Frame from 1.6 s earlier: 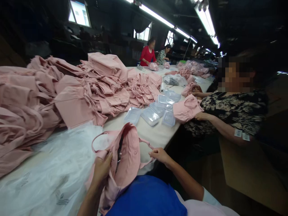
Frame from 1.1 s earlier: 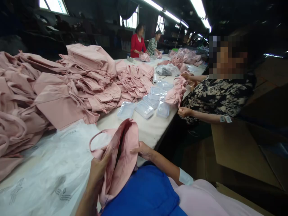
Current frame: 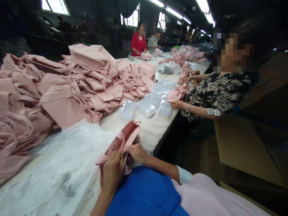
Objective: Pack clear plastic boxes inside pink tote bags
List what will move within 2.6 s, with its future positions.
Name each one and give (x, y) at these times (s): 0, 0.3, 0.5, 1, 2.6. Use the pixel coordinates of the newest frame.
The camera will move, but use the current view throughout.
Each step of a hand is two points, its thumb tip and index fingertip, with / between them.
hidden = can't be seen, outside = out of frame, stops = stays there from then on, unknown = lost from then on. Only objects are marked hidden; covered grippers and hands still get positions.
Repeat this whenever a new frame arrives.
pink tote bag: (121, 150) (119, 154) (121, 149) (118, 155) (105, 157)
white plastic packaging bag: (58, 174) (58, 174) (58, 174) (58, 174) (47, 195)
left hand: (124, 154)/(125, 152) (110, 151)/(112, 153) (118, 167)/(120, 164) (106, 183)/(110, 172) (114, 153)/(116, 147)
right hand: (125, 146)/(128, 157) (125, 145)/(128, 155) (128, 139)/(129, 149) (128, 140)/(129, 150) (40, 164)/(41, 164)

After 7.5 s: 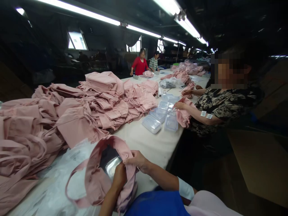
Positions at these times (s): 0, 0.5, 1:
pink tote bag: (108, 174) (112, 180) (116, 179)
clear plastic box: (112, 166) (114, 178) (118, 186)
left hand: (125, 164)/(128, 163) (99, 176)/(100, 173) (112, 176)/(114, 181)
right hand: (124, 164)/(126, 160) (113, 169)/(119, 169) (116, 168)/(124, 173)

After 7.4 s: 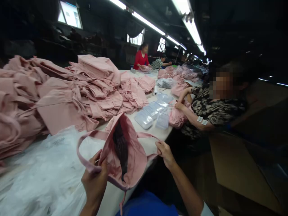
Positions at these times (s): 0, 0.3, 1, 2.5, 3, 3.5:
pink tote bag: (122, 153) (130, 158) (111, 163) (109, 154) (107, 162) (122, 151)
left hand: (106, 157)/(99, 150) (118, 152)/(114, 147) (103, 151)/(96, 141) unknown
right hand: (155, 143)/(157, 145) (135, 153)/(138, 138) (124, 161)/(121, 158) (126, 156)/(129, 165) (130, 149)/(133, 157) (139, 141)/(143, 148)

